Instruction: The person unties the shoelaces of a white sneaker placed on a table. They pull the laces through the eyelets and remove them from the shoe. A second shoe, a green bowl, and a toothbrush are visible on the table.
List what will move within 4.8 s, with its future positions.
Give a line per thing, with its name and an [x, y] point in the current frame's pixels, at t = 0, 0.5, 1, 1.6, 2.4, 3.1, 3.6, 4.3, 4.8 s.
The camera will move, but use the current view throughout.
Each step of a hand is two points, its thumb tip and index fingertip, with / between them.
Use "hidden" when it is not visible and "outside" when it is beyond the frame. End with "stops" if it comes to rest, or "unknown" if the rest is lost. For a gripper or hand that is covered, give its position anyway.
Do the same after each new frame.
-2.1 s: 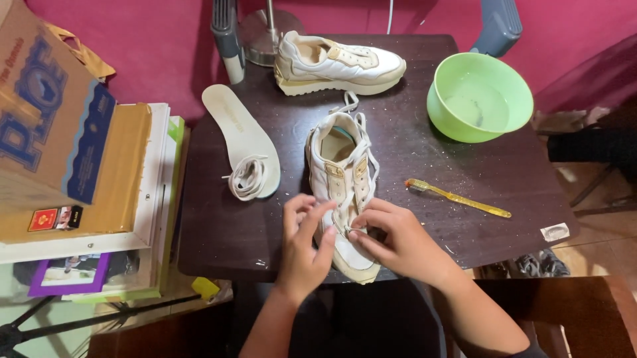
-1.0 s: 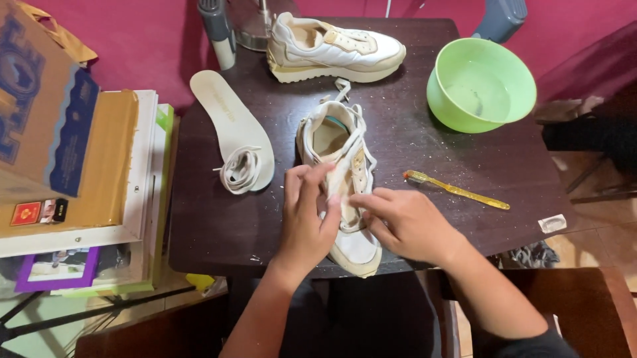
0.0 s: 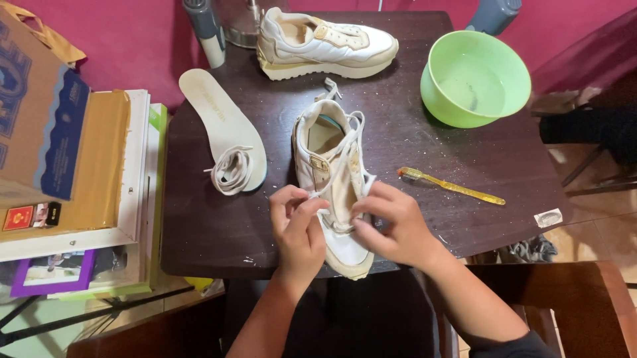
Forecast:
white and beige sneaker: [333, 186] [332, 186] [325, 183] [323, 183] [316, 189] [318, 187] [321, 193] [330, 193] [329, 192]
white shoelace: [347, 164] [344, 160] [329, 160] [325, 165] [318, 167] [321, 164] [322, 177] [331, 175] [329, 176]
left hand: [307, 206]/[326, 208] [313, 219]/[344, 173] [317, 215]/[307, 207] [313, 212]/[307, 216] [313, 211]/[318, 207] [314, 210]/[315, 209] [312, 210]/[314, 211] [317, 222]/[320, 208] [315, 220]/[318, 215]
right hand: [355, 218]/[353, 215] [336, 215]/[334, 210] [337, 216]/[332, 212] [331, 228]/[319, 196] [342, 221]/[344, 193] [339, 222]/[335, 203] [335, 215]/[319, 195] [348, 218]/[345, 193] [343, 218]/[343, 193]

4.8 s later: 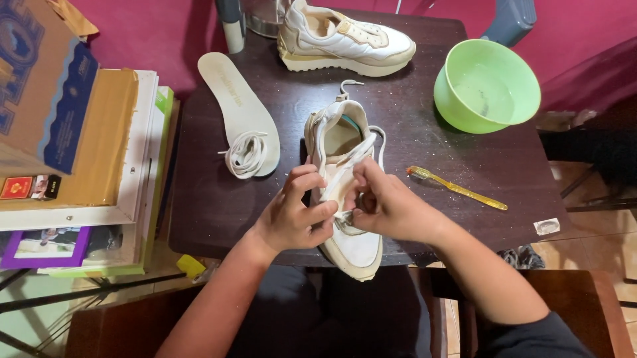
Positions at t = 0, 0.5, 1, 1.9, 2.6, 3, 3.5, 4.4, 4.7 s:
white shoelace: [344, 171] [342, 174] [341, 177] [342, 188] [339, 197] [365, 193] [353, 173] [358, 189] [324, 223]
left hand: [327, 214]/[331, 208] [332, 214]/[332, 202] [333, 214]/[345, 191] [332, 186]/[325, 171] [331, 186]/[326, 171] [324, 189]/[318, 181] [332, 188]/[333, 174] [359, 211]/[341, 156] [272, 247]/[266, 238]
right hand: [355, 214]/[358, 189] [354, 212]/[354, 177] [351, 212]/[340, 189] [352, 215]/[347, 203] [351, 210]/[352, 203] [387, 193]/[385, 198] [345, 198]/[360, 197] [372, 186]/[365, 168] [387, 195]/[363, 194]

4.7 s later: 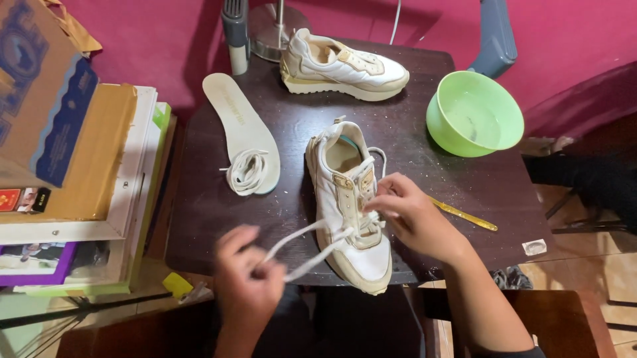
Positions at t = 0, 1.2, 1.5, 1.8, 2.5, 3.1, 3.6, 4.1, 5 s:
white and beige sneaker: [348, 205] [358, 205] [356, 204] [356, 205] [358, 207] [367, 203] stops
white shoelace: [323, 239] [355, 230] [348, 237] [377, 204] [388, 178] [389, 216] [403, 214] [235, 240] [300, 222]
left hand: [272, 262]/[266, 253] [346, 210]/[341, 195] [350, 217]/[341, 195] [347, 218]/[339, 196] [343, 220]/[340, 198] [372, 232]/[365, 231] [343, 224]/[328, 206] [68, 274]/[63, 246] [362, 228]/[373, 215]
right hand: [385, 213]/[362, 210] [386, 207]/[379, 197] [361, 221]/[370, 217] [409, 174]/[405, 168] [430, 132]/[425, 131] [381, 179]/[368, 163] [382, 177]/[366, 142] [374, 207]/[373, 164] [384, 198]/[388, 183]

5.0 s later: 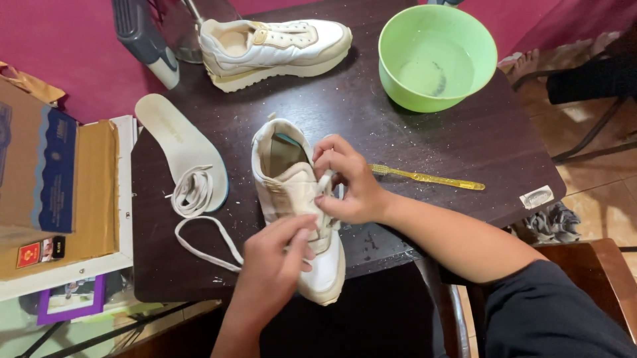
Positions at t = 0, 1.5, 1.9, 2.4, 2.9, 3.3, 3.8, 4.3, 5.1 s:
white shoelace: [221, 249] [229, 249] [225, 244] [229, 248] [229, 256] [226, 251] [223, 251] [274, 245] [256, 242]
left hand: [296, 237]/[310, 218] [310, 238]/[305, 239] [315, 235]/[322, 224] [305, 234]/[303, 233] [305, 231]/[308, 230] [310, 236]/[310, 233] [317, 235]/[314, 221] [248, 233]/[247, 222] [209, 250]/[204, 245]
right hand: [319, 196]/[319, 178] [332, 189]/[334, 185] [333, 189]/[333, 184] [331, 191]/[331, 187] [330, 192]/[331, 189] [332, 194]/[332, 189] [331, 192]/[333, 187] [325, 191]/[331, 185] [324, 193]/[330, 185]

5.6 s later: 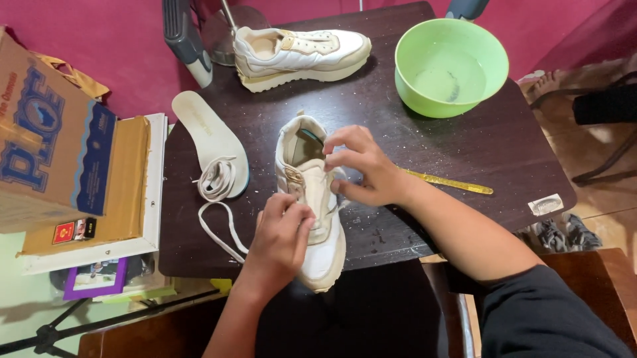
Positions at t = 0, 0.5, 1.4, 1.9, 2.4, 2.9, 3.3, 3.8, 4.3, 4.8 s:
white and beige sneaker: [310, 201] [304, 206] [306, 204] [302, 204] [302, 202] [302, 203] [300, 204] [304, 207] [299, 206] [297, 200]
white shoelace: [227, 234] [253, 228] [234, 228] [228, 241] [237, 232] [246, 247] [384, 167] [324, 224] [335, 177] [340, 250]
left hand: [308, 221]/[309, 221] [197, 230]/[198, 227] [344, 295]/[307, 262] [337, 262]/[315, 257] [337, 259]/[315, 253] [320, 259]/[316, 252] [334, 259]/[314, 253] [334, 261]/[316, 251] [331, 261]/[314, 253] [327, 262]/[309, 248]
right hand: [332, 182]/[326, 171] [352, 187]/[320, 168] [316, 218]/[319, 216] [314, 244]/[318, 244] [305, 237]/[317, 236] [324, 344]/[365, 323] [348, 184]/[342, 190] [307, 151]/[287, 123] [324, 239]/[334, 233] outside

